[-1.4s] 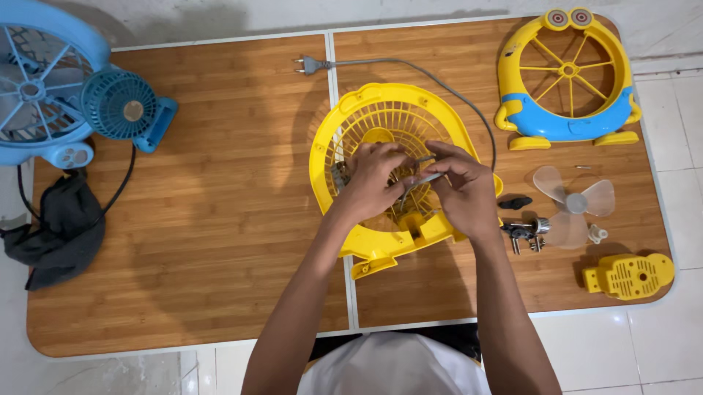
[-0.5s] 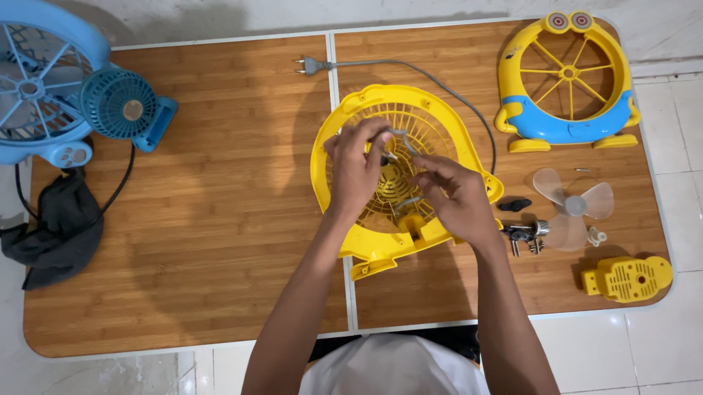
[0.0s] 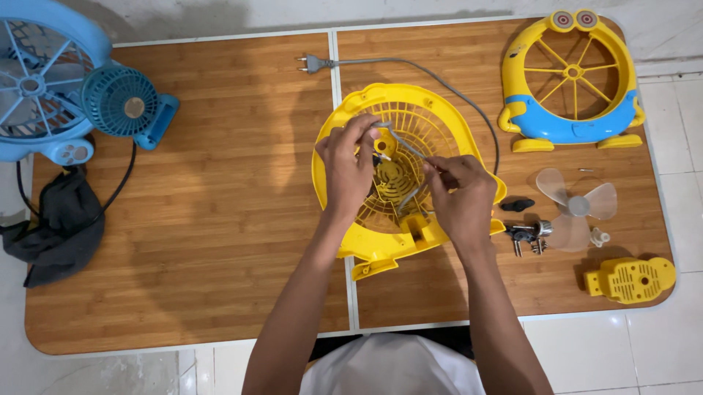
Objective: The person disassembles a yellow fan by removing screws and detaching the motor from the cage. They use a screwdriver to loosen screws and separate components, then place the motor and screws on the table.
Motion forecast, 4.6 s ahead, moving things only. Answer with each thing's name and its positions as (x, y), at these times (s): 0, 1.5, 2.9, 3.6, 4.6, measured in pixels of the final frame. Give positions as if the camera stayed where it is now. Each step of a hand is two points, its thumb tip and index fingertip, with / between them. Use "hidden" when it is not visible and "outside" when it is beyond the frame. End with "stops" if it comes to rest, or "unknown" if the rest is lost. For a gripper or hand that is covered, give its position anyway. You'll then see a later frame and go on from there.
yellow fan rear cage: (399, 176) (399, 176) (396, 180) (402, 178) (404, 193)
left hand: (376, 133)/(377, 120) (380, 190)/(388, 146) (378, 163)/(370, 150) (345, 137)/(341, 115) (333, 168)/(326, 133)
right hand: (427, 166)/(430, 158) (410, 156)/(411, 147) (381, 151)/(391, 154) (386, 153)/(391, 147) (379, 172)/(385, 162)

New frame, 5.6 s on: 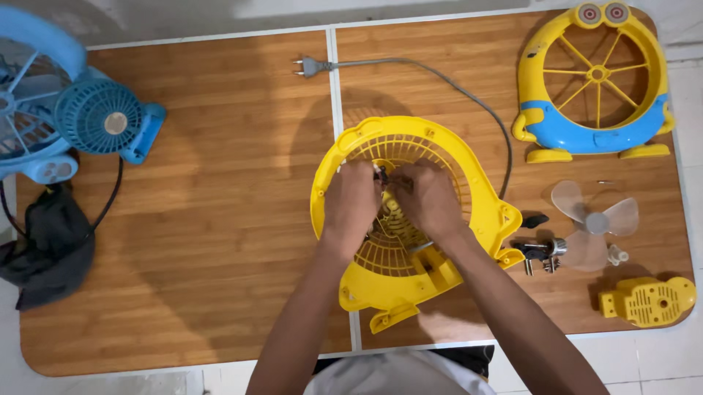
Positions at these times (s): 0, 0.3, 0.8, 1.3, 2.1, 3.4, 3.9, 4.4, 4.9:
left hand: (376, 183)/(371, 178) (376, 184)/(375, 174) (373, 181)/(378, 167) (372, 183)/(375, 165) (364, 180)/(372, 174) (369, 177)/(374, 169) (367, 177)/(376, 171) (368, 183)/(376, 169) (367, 180)/(378, 162)

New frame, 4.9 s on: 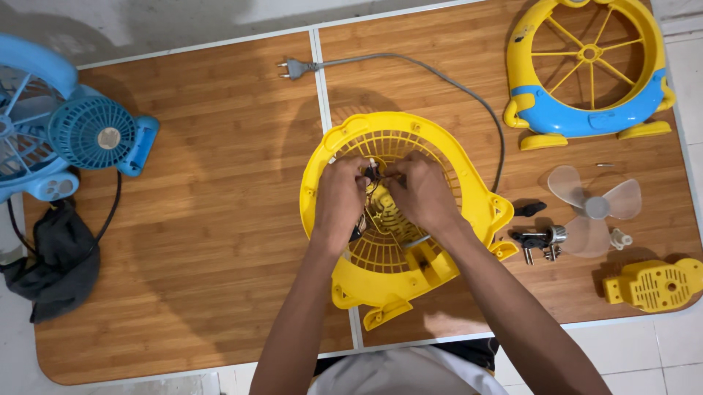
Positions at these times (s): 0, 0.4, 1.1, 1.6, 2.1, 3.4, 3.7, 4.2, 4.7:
left hand: (359, 179)/(369, 160) (368, 176)/(370, 160) (380, 182)/(372, 163) (379, 173)/(374, 159) (376, 178)/(365, 170) (379, 180)/(368, 170) (367, 172)/(370, 159) stops
right hand: (388, 181)/(386, 172) (390, 186)/(382, 172) (393, 193)/(393, 183) (389, 194)/(391, 180) (388, 196)/(393, 183) (388, 193)/(377, 162) (393, 198)/(378, 161) (400, 201)/(379, 161) (398, 195)/(380, 158)

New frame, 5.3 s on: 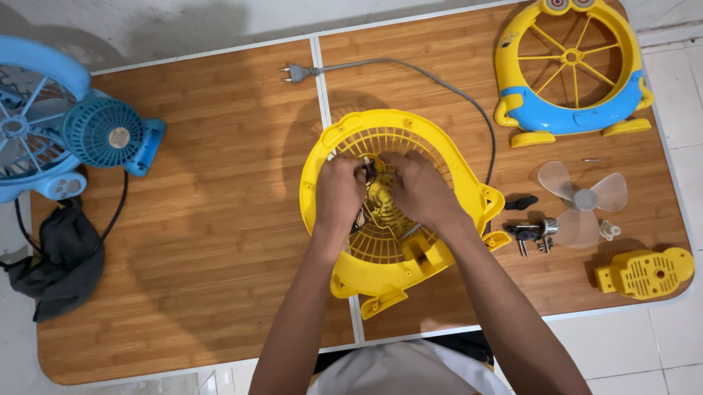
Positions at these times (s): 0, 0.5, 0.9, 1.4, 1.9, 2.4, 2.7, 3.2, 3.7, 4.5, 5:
orange and black screwdriver: hidden hidden hidden hidden (492, 222) (492, 222) (492, 222) (492, 222) (492, 222) (489, 212) (510, 212)
left hand: (361, 171)/(367, 161) (364, 172)/(363, 164) (363, 172)/(361, 165) (362, 170)/(363, 158) (361, 168)/(363, 158) (365, 168)/(365, 157) (365, 167)/(365, 159) (366, 168)/(365, 158) (367, 173)/(364, 162) (495, 230)/(495, 217) (485, 236)/(481, 220)
right hand: (398, 179)/(382, 153) (395, 193)/(378, 165) (397, 194)/(376, 161) (389, 212)/(378, 173) (390, 217)/(385, 173) (389, 218)/(384, 174) (386, 202)/(383, 160) (498, 163)/(503, 147) (520, 197)/(523, 182) (471, 231)/(495, 224) (506, 222)/(517, 212)

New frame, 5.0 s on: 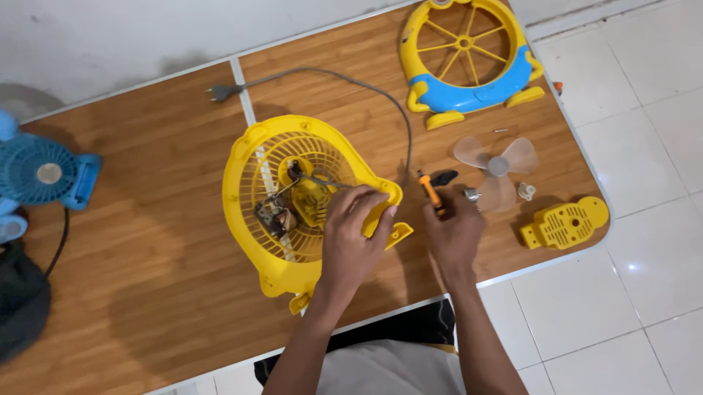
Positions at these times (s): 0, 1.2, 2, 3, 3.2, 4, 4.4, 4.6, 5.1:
yellow fan rear cage: (305, 204) (325, 206) (328, 209) (326, 208) (326, 207) (315, 209) stops
orange and black screwdriver: (431, 192) (323, 152) (319, 154) (304, 159) (304, 157) (306, 148) stops
left hand: (393, 210)/(385, 196) (252, 204)/(235, 178) (258, 204)/(246, 169) (259, 200)/(245, 168) (257, 200)/(244, 168) (286, 178)/(262, 146) (288, 180)/(268, 150) (281, 170)/(261, 144) (311, 167)/(302, 143)
right hand: (428, 202)/(437, 192) (318, 155)/(323, 140) (314, 156)/(319, 141) (293, 159)/(299, 149) (308, 157)/(293, 142) (299, 152)/(306, 137) (308, 147)/(301, 132) (306, 149)/(299, 135) (301, 154)/(310, 147)

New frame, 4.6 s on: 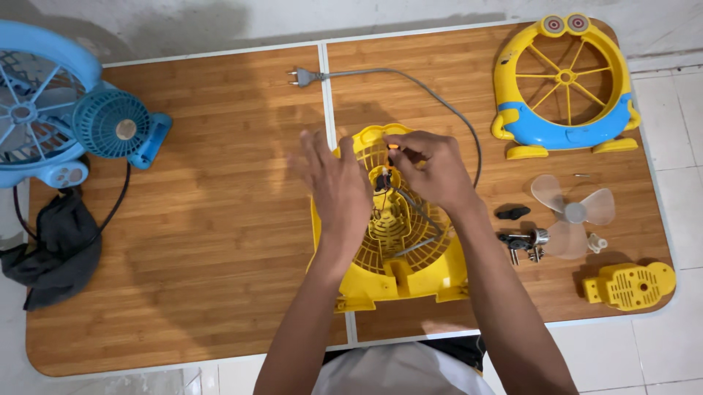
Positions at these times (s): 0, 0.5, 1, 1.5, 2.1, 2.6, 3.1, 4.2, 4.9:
left hand: (356, 168)/(344, 138) (388, 172)/(385, 146) (388, 170)/(386, 152) (392, 174)/(387, 154) (395, 175)/(388, 157) (394, 177)/(391, 159) (389, 177)/(383, 162) stops
right hand: (392, 154)/(388, 138) (384, 158)/(395, 152) (385, 163)/(382, 145) (380, 162)/(404, 158) (385, 160)/(407, 154) (392, 158)/(398, 152) (380, 155)/(402, 151) (390, 161)/(395, 147) (388, 159)/(387, 143)

